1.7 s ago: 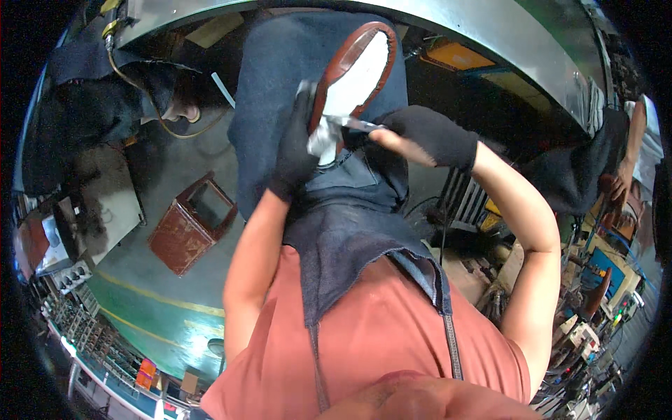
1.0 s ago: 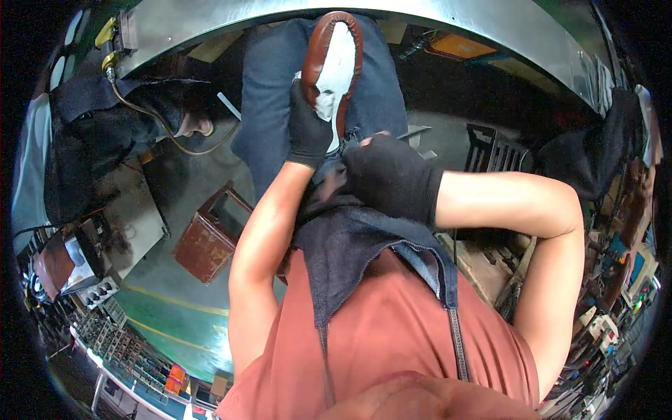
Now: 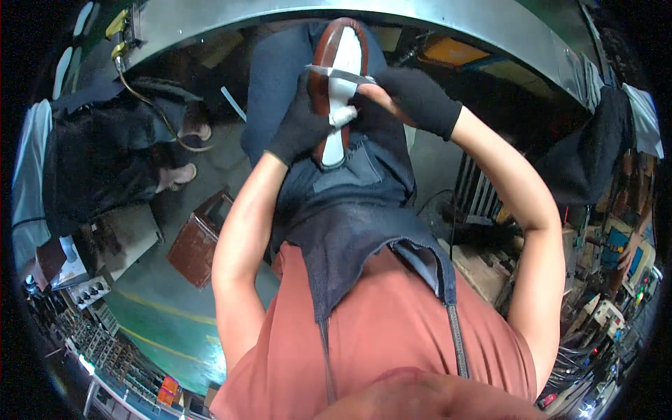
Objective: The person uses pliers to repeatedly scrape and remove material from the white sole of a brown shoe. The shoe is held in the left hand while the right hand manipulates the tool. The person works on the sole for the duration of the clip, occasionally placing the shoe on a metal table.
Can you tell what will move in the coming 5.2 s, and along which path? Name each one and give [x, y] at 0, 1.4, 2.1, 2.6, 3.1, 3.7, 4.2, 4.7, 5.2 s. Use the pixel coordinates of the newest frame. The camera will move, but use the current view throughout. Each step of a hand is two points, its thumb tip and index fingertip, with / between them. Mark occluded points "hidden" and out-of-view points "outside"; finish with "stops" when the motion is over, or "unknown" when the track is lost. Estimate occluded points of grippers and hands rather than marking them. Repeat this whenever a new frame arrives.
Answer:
metal lasting pliers: [349, 77] [364, 84] [364, 139] [345, 138] [367, 226] [393, 232] [381, 79] [371, 94] [367, 78]
brown shoe with white sole: hidden outside [322, 131] [323, 114] [334, 165] [351, 166] [333, 103] [343, 89] [337, 100]
left hand: [354, 117]/[330, 75] outside [316, 70]/[328, 64] [279, 52]/[312, 52] [298, 125]/[319, 109] [309, 129]/[337, 107] [330, 92]/[314, 70] [349, 115]/[321, 82] [339, 84]/[317, 58]
right hand: [369, 96]/[378, 99] [368, 73]/[356, 102] [382, 155]/[359, 171] [364, 140]/[330, 162] [363, 233]/[369, 211] [378, 233]/[379, 206] [388, 69]/[380, 100] [385, 104]/[400, 98] [388, 92]/[410, 93]

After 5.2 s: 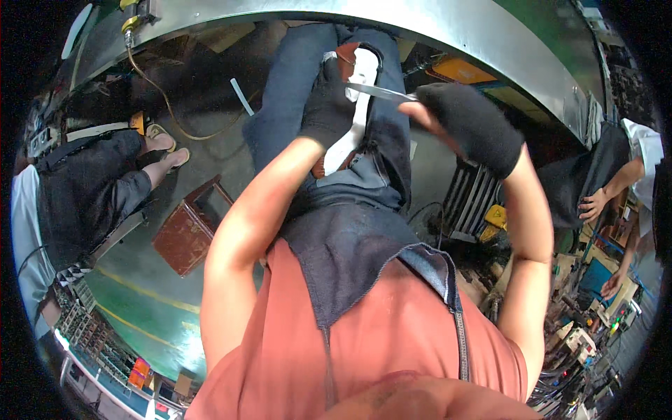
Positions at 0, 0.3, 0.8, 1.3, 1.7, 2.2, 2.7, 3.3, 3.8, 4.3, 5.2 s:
metal lasting pliers: [386, 94] [382, 137] [391, 139] [382, 135] [375, 150] [353, 162] [414, 149] [371, 144] [363, 140] [391, 124] [396, 171]
brown shoe with white sole: [350, 107] [353, 114] [357, 110] [362, 105] [364, 102] [360, 104] [292, 122] [371, 107] [336, 86] [347, 100] [345, 89]
left hand: [354, 91]/[336, 62] [334, 160]/[317, 128] [347, 145]/[344, 127] [362, 153]/[341, 123] [353, 154]/[341, 129] [352, 158]/[333, 127] [285, 135]/[272, 102] [367, 157]/[336, 109] [339, 103]/[319, 83] [342, 96]/[337, 84] [334, 59]/[343, 51]
right hand: [405, 113]/[425, 116] [390, 152]/[392, 160] [403, 148]/[413, 169] [394, 154]/[404, 157] [378, 174]/[379, 177] [367, 184]/[372, 185] [416, 167]/[412, 180] [382, 152]/[399, 147] [381, 152]/[401, 143] [401, 148]/[410, 148] [399, 160]/[386, 182]

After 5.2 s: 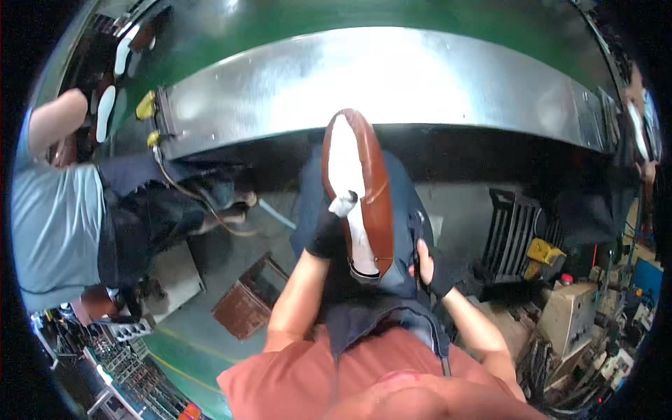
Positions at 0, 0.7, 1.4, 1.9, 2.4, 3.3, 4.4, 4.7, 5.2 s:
metal lasting pliers: [419, 252] [397, 184] [388, 202] [389, 195] [388, 196] [340, 82] stops
brown shoe with white sole: [357, 194] [125, 53] stops
left hand: [341, 169]/[348, 156] [257, 104]/[288, 85] [139, 271]/[152, 180] [138, 237]/[151, 166] [167, 215]/[169, 157] [257, 190]/[222, 153] [186, 210]/[215, 158] [181, 206]/[207, 154] [253, 193]/[227, 155]
right hand: [421, 240]/[413, 260] [398, 190]/[403, 208] [390, 210]/[394, 211] [392, 205]/[396, 210] [391, 206]/[396, 211] [231, 175]/[230, 158] [236, 174]/[231, 171] [235, 176]/[231, 177] [231, 193]/[232, 176]

